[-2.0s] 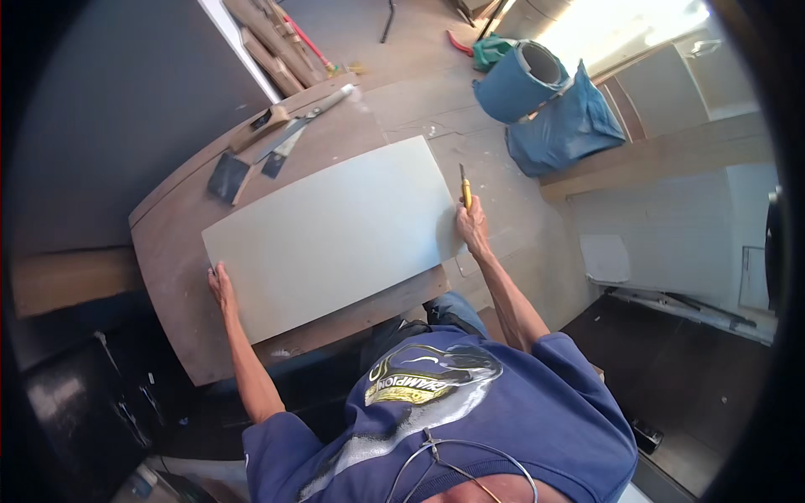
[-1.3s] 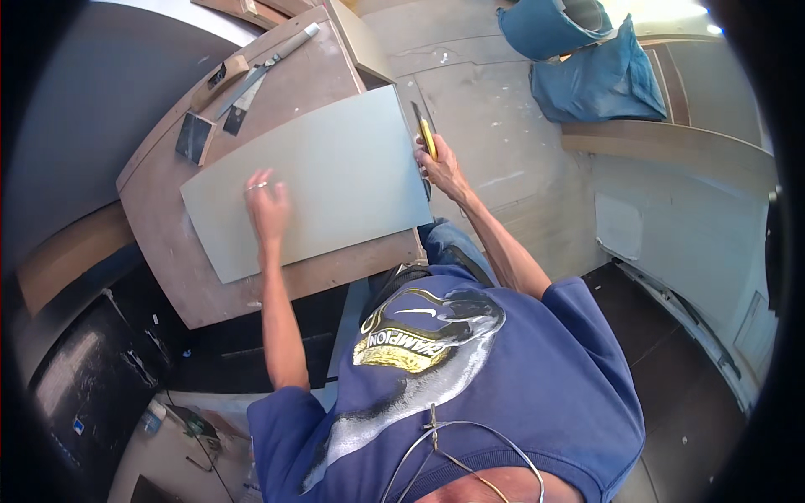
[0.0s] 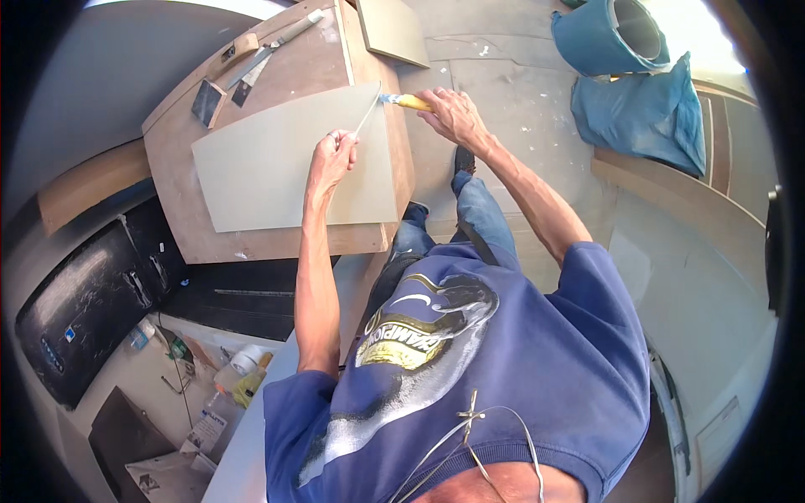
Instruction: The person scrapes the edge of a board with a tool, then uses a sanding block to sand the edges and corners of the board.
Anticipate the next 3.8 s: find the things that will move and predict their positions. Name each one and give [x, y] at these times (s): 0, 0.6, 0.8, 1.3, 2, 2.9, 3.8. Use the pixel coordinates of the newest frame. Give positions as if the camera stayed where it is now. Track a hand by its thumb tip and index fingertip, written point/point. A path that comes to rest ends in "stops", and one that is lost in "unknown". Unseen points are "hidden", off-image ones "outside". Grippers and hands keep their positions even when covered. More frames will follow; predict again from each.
pale laminated board: [299, 161] [299, 161] [299, 161] [299, 161] [299, 161] [299, 161] [304, 191]
yellow utility knife: [410, 102] [397, 94] [396, 94] [391, 92] [436, 60] [325, 59] hidden
thin strip of edge trim: [366, 117] [360, 126] [360, 129] [356, 130] [467, 150] hidden hidden
metal file with white handle: [275, 45] [275, 45] [275, 45] [275, 45] [275, 45] hidden [431, 229]
left hand: [352, 135]/[356, 146] [347, 154]/[351, 166] [350, 160]/[352, 173] [346, 164]/[348, 176] [420, 121]/[418, 116] [326, 174]/[310, 160] [384, 195]/[360, 175]
right hand: [422, 114]/[421, 98] [411, 103]/[403, 84] [411, 102]/[400, 84] [405, 95]/[396, 83] [421, 70]/[435, 66] [292, 39]/[288, 33] [463, 210]/[462, 204]

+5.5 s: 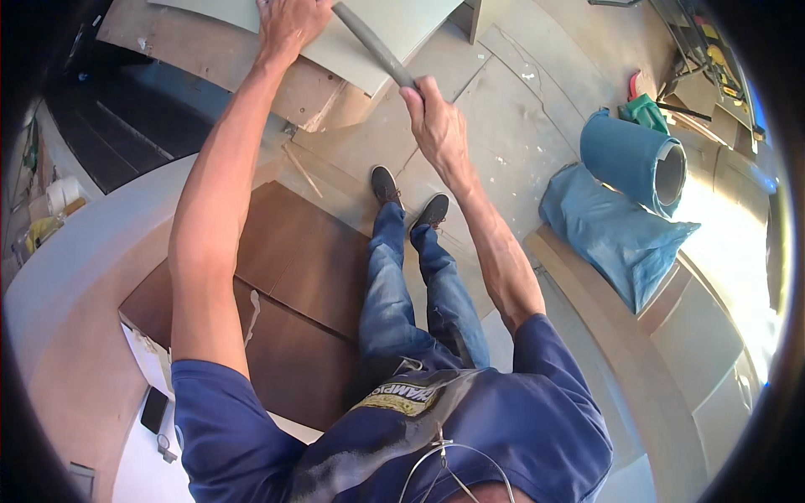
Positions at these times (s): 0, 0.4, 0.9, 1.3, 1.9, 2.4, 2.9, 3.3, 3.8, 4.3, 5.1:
metal file with white handle: [400, 75] [402, 121] [413, 54] [412, 68] [427, 39] [432, 90] [449, 18] [449, 17] [428, 51] [425, 55] [390, 85]
right hand: [405, 111]/[418, 113] [408, 124]/[420, 126] [416, 82]/[426, 86] [418, 93]/[429, 95] [427, 68]/[437, 71] [436, 91]/[446, 92] [450, 55]/[459, 55] [442, 53]/[453, 54] [436, 71]/[450, 73] [429, 76]/[442, 77] [394, 112]/[412, 113]

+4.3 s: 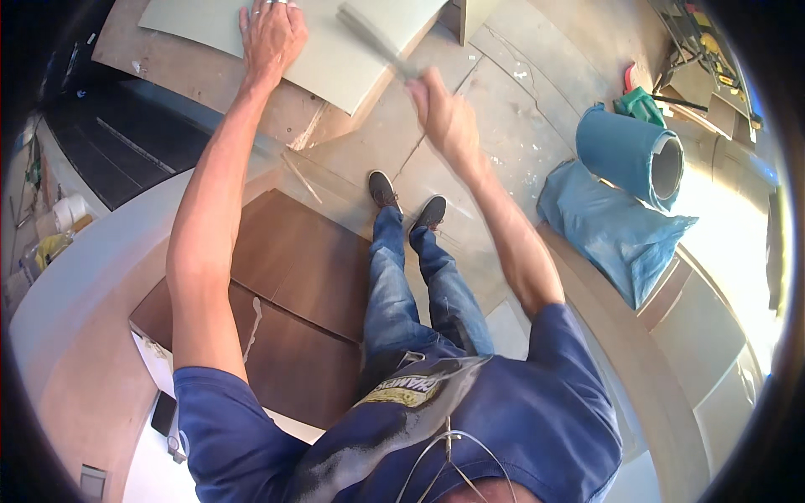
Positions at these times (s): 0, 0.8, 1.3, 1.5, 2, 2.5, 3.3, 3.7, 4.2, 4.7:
metal file with white handle: [402, 67] [373, 97] [370, 85] [376, 122] [369, 103] [425, 80] [434, 43] [441, 68] [426, 17] [444, 46]
left hand: [289, 7]/outside [280, 6]/outside [282, 15]/outside [274, 13]/outside [276, 10]/outside [294, 4]/outside outside outside stops
right hand: [410, 86]/[425, 85] [378, 123]/[396, 123] [378, 117]/[394, 115] [378, 133]/[394, 131] [385, 123]/[401, 121] [431, 87]/[439, 87] [447, 61]/[455, 65] [452, 67]/[461, 71] [438, 37]/[451, 42] [458, 50]/[467, 57]

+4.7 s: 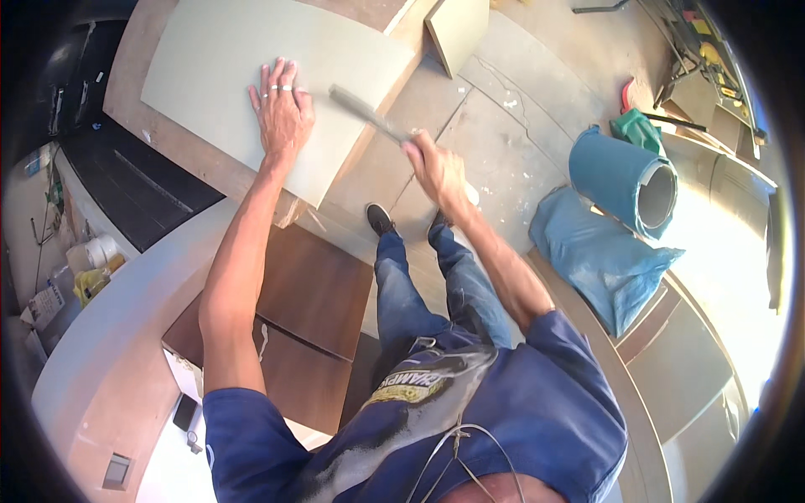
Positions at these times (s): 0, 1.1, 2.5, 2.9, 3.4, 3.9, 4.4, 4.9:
metal file with white handle: [394, 132] [413, 100] [411, 60] [414, 45] [419, 85] [417, 46] [411, 107] [405, 55]
right hand: [404, 137]/[416, 137] [423, 103]/[433, 104] [419, 77]/[432, 80] [421, 72]/[432, 74] [427, 88]/[437, 89] [427, 69]/[439, 69] [420, 110]/[431, 109] [412, 84]/[424, 84]

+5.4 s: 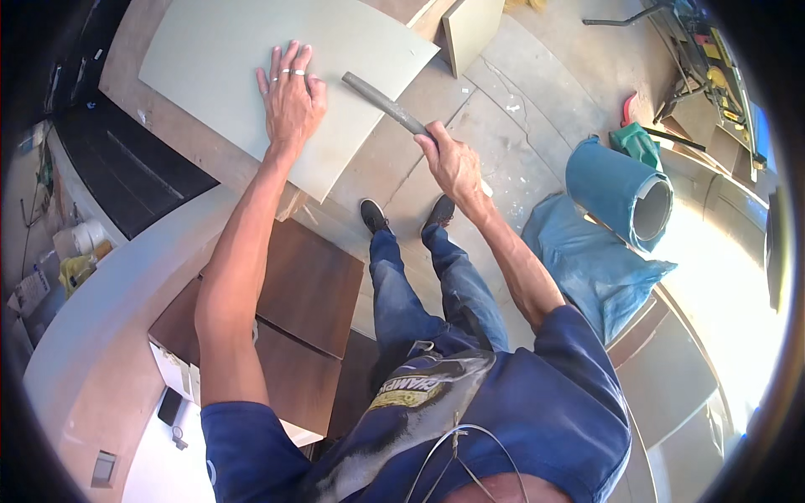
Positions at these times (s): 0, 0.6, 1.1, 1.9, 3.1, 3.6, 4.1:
pale laminated board: [284, 75] [284, 75] [280, 64] [269, 109] [329, 174] stops
metal file with white handle: [409, 122] [462, 13] [440, 39] [398, 131] [430, 131] [405, 128] [422, 140]
left hand: [311, 76]/[308, 47] [308, 79]/[306, 49] [310, 81]/[308, 51] [294, 115]/[276, 96] [251, 203]/[241, 220] [250, 198]/[239, 216] [251, 197]/[238, 216]
right hand: [421, 119]/[433, 117] [454, 34]/[463, 42] [423, 44]/[433, 61] [409, 145]/[409, 139] [441, 130]/[446, 117] [430, 132]/[435, 116] [442, 136]/[448, 120]

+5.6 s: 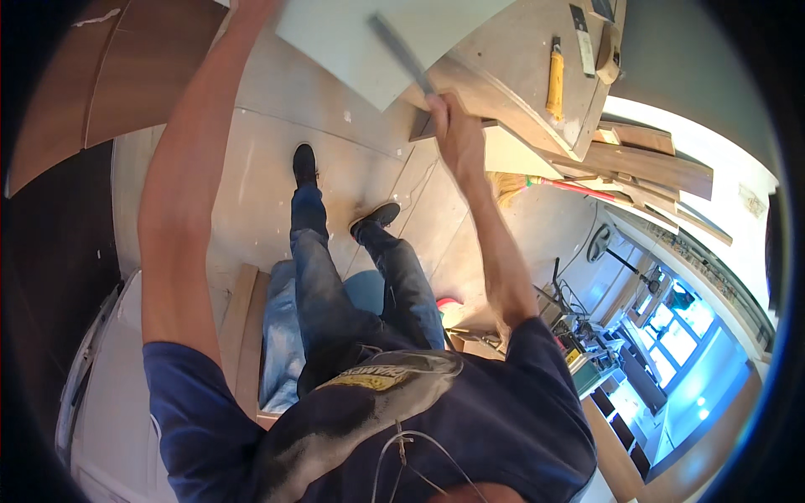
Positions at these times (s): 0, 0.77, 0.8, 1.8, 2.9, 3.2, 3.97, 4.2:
metal file with white handle: [421, 79] [423, 102] [428, 85] [434, 69] [409, 72] [414, 90] [400, 95] [403, 105]
right hand: [430, 110]/[439, 109] [432, 112]/[440, 111] [435, 102]/[443, 103] [436, 94]/[444, 100] [397, 93]/[408, 106] [396, 114]/[408, 120] [404, 124]/[416, 127] [402, 123]/[417, 128]

